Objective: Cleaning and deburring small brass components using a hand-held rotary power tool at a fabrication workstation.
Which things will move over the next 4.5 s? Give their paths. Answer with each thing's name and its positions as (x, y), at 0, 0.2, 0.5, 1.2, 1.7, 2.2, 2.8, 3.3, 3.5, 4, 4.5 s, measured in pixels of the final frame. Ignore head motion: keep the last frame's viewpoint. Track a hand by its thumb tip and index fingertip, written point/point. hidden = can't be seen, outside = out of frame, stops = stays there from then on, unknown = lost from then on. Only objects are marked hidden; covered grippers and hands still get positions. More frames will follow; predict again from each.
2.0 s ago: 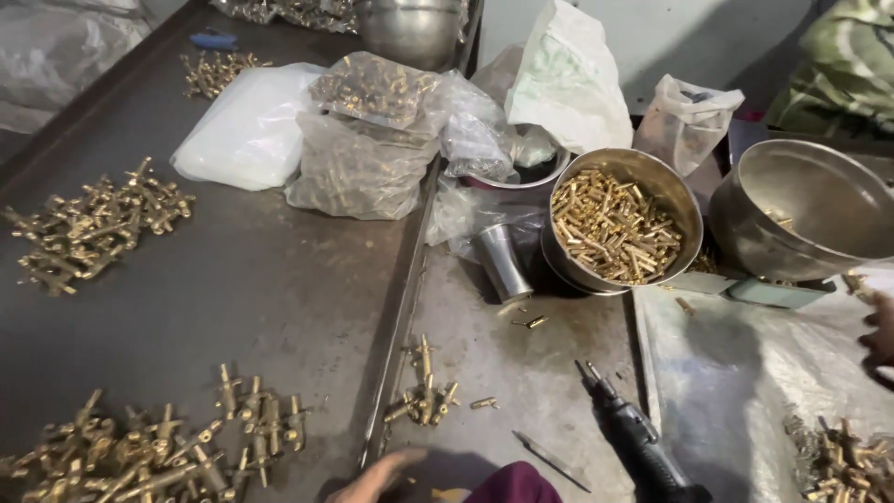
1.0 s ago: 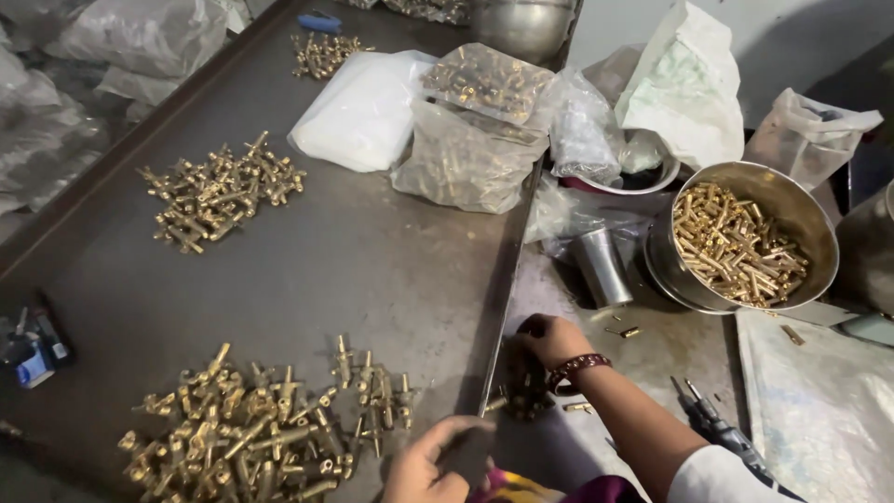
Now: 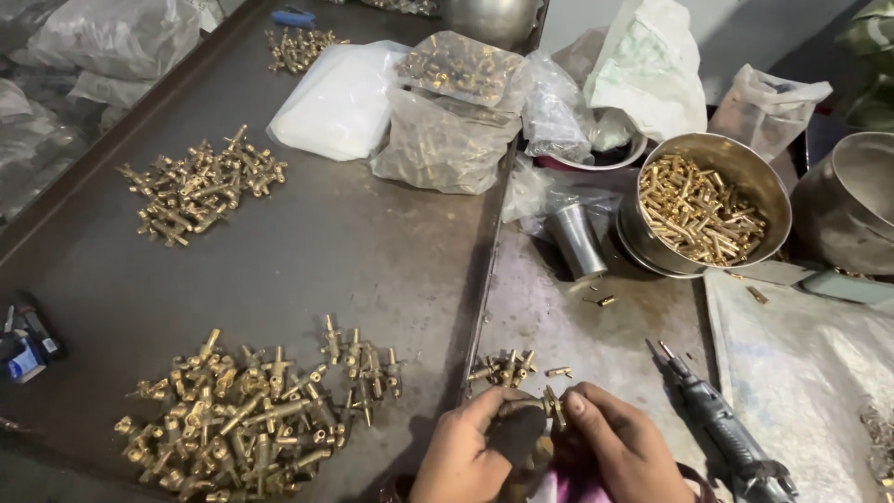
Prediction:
brass valve fitting: (549, 408) (554, 431) (561, 437) (566, 433) (542, 417) (383, 420) stops
brass valve fitting: hidden hidden hidden hidden hidden (507, 374) (514, 391) (525, 407) (536, 411) (537, 421) (523, 411)
left hand: (531, 423)/(532, 403) (531, 422)/(544, 434) (544, 425)/(555, 413) (569, 460)/(569, 398) (536, 440)/(537, 381) (467, 438)/(488, 382) (496, 418)/(498, 385) (513, 435)/(524, 393) (514, 429)/(529, 416) (500, 423)/(514, 421) (506, 439)/(516, 403)
right hand: (576, 403)/(564, 411) (578, 434)/(578, 421) (584, 449)/(584, 435) (607, 421)/(597, 446) (590, 407)/(569, 423) (536, 383)/(520, 351) (513, 438)/(517, 392) (547, 396)/(540, 416) (554, 399)/(553, 421) (548, 418)/(550, 410) (547, 397)/(551, 426)

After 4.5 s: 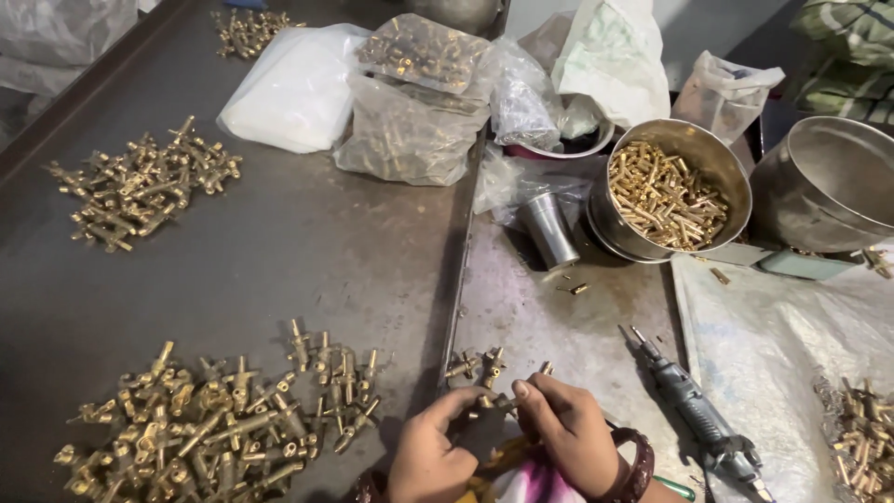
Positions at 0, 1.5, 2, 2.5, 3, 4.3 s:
brass valve fitting: (500, 404) (492, 403) (463, 394) hidden hidden (412, 364)
brass valve fitting: hidden hidden (778, 363) (778, 363) hidden (556, 355)
left hand: (483, 432)/(493, 395) (470, 431)/(486, 384) (456, 431)/(468, 375) (416, 413)/(424, 373) (434, 388)/(450, 351) (539, 332)/(572, 339)
right hand: (523, 389)/(528, 417) (528, 406)/(522, 426) (526, 403)/(520, 425) (522, 386)/(516, 351) (793, 352)/(816, 347) (699, 429)/(712, 386)

